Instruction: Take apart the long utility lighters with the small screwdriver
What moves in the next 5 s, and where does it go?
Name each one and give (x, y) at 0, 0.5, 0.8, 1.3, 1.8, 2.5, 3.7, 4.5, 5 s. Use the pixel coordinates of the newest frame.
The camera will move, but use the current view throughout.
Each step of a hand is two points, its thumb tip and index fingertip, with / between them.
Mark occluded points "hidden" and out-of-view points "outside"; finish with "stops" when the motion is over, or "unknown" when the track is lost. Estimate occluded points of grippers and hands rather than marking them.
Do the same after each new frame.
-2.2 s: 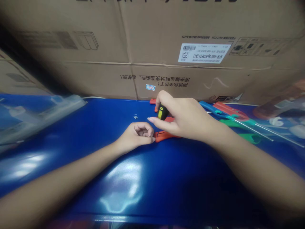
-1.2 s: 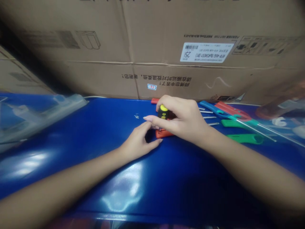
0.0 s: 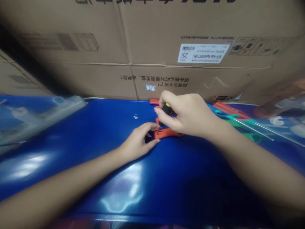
right hand: (158, 110)/(162, 108) (160, 114)/(161, 110) (161, 115)/(158, 105) (160, 112)/(161, 108) (161, 116)/(158, 111) (164, 111)/(160, 105) (158, 118)/(158, 111) (160, 115)/(159, 107) (161, 117)/(158, 109)

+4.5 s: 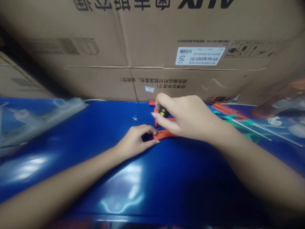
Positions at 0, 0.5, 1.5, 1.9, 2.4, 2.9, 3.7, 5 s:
small black and yellow screwdriver: (163, 113) (161, 112) (199, 95) (177, 134) stops
orange long utility lighter: (167, 134) (169, 134) (174, 134) (163, 134) stops
left hand: (159, 141)/(158, 135) (158, 141)/(157, 136) (158, 143)/(156, 138) (157, 140)/(157, 136) (157, 136)/(155, 136) (151, 133)/(150, 135) (131, 114)/(127, 119) (139, 121)/(146, 115)
right hand: (158, 116)/(157, 108) (159, 119)/(156, 111) (181, 97)/(185, 103) (169, 129)/(169, 127) (170, 130)/(170, 130) stops

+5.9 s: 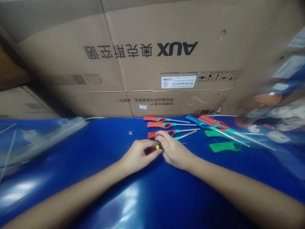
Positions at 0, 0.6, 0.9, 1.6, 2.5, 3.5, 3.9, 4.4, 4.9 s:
small black and yellow screwdriver: (159, 147) (207, 113) (222, 118) hidden (213, 120) stops
orange long utility lighter: (175, 139) (165, 144) (166, 142) (166, 142) (145, 148) (143, 193) stops
red long utility lighter: (163, 134) (163, 134) (163, 134) (163, 134) (163, 134) (158, 147) (157, 147) (145, 139) (148, 142)
left hand: (160, 150)/(160, 152) (154, 151)/(163, 143) (153, 149)/(163, 141) (154, 148)/(161, 141) (147, 154)/(147, 156) (156, 150)/(151, 147) (156, 151)/(147, 151) (143, 140)/(138, 142) (146, 143)/(138, 144)
right hand: (162, 147)/(154, 140) (206, 117)/(206, 113) (224, 121)/(224, 118) (200, 127)/(201, 121) (169, 147)/(173, 149) (163, 154)/(169, 151) (164, 153)/(171, 152) (176, 136)/(178, 136) (178, 141)/(181, 144)

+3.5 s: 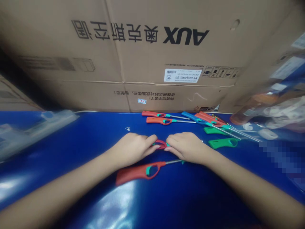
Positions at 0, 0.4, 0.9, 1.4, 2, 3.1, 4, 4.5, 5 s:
red long utility lighter: (161, 144) (160, 145) (146, 135) (149, 138) (152, 133) (160, 144) stops
orange long utility lighter: (162, 121) (162, 121) (162, 121) (162, 121) (162, 121) (161, 122) (136, 120) (139, 122) (147, 127)
left hand: (157, 148)/(151, 144) (158, 148)/(148, 148) (144, 137)/(137, 139) (146, 140)/(138, 141) (149, 138)/(146, 136) (158, 132)/(160, 121) (143, 126)/(136, 129) (146, 128)/(141, 131) (151, 132)/(145, 133)
right hand: (165, 151)/(170, 147) (167, 151)/(172, 149) (177, 133)/(179, 133) (180, 138)/(182, 141) (170, 148)/(163, 137) (166, 125)/(168, 125) (179, 114)/(184, 113) (174, 119)/(173, 117) (166, 130)/(166, 128)

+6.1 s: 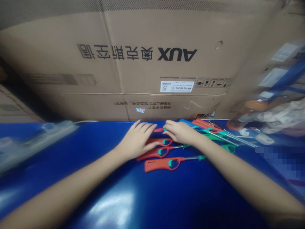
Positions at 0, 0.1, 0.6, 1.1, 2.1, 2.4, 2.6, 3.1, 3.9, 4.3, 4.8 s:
orange long utility lighter: (168, 163) (168, 163) (168, 163) (168, 163) (168, 163) (168, 163) (168, 163) (164, 161) (162, 164) (163, 166) (163, 168)
red long utility lighter: (159, 130) (155, 132) (140, 124) (138, 122) (150, 129) (159, 131) stops
left hand: (159, 144)/(156, 130) (153, 136)/(147, 134) (140, 130)/(134, 132) (137, 126)/(127, 127) (148, 132)/(142, 131) (146, 134)/(151, 129) (148, 134)/(151, 131) (156, 169)/(161, 164) (152, 169)/(155, 164) (154, 171)/(155, 168) (155, 172)/(156, 170)
right hand: (164, 132)/(165, 132) (163, 134)/(165, 134) (170, 128)/(174, 131) (175, 124)/(177, 126) (171, 130)/(172, 131) (178, 130)/(179, 131) (176, 132)/(175, 129) (163, 175)/(164, 160) (164, 176)/(166, 162) (165, 177)/(168, 166) (166, 180)/(169, 168)

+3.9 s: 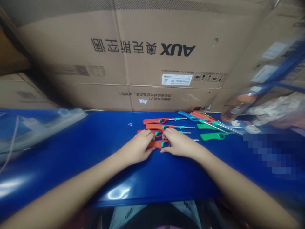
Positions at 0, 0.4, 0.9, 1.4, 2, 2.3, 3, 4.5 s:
orange long utility lighter: (161, 144) (161, 147) (162, 148) (162, 147) (159, 135) (159, 137) (159, 138) (161, 139)
left hand: (153, 148)/(155, 144) (154, 148)/(155, 147) (155, 149)/(156, 148) (159, 152)/(155, 147) (155, 137)/(155, 134) (150, 141)/(151, 137) (152, 140)/(153, 140) (154, 141)/(156, 141)
right hand: (162, 153)/(164, 143) (163, 154)/(166, 146) (163, 156)/(166, 147) (163, 154)/(165, 146) (169, 143)/(170, 138) (171, 141)/(171, 140) (170, 137)/(169, 137) (172, 136)/(181, 140)

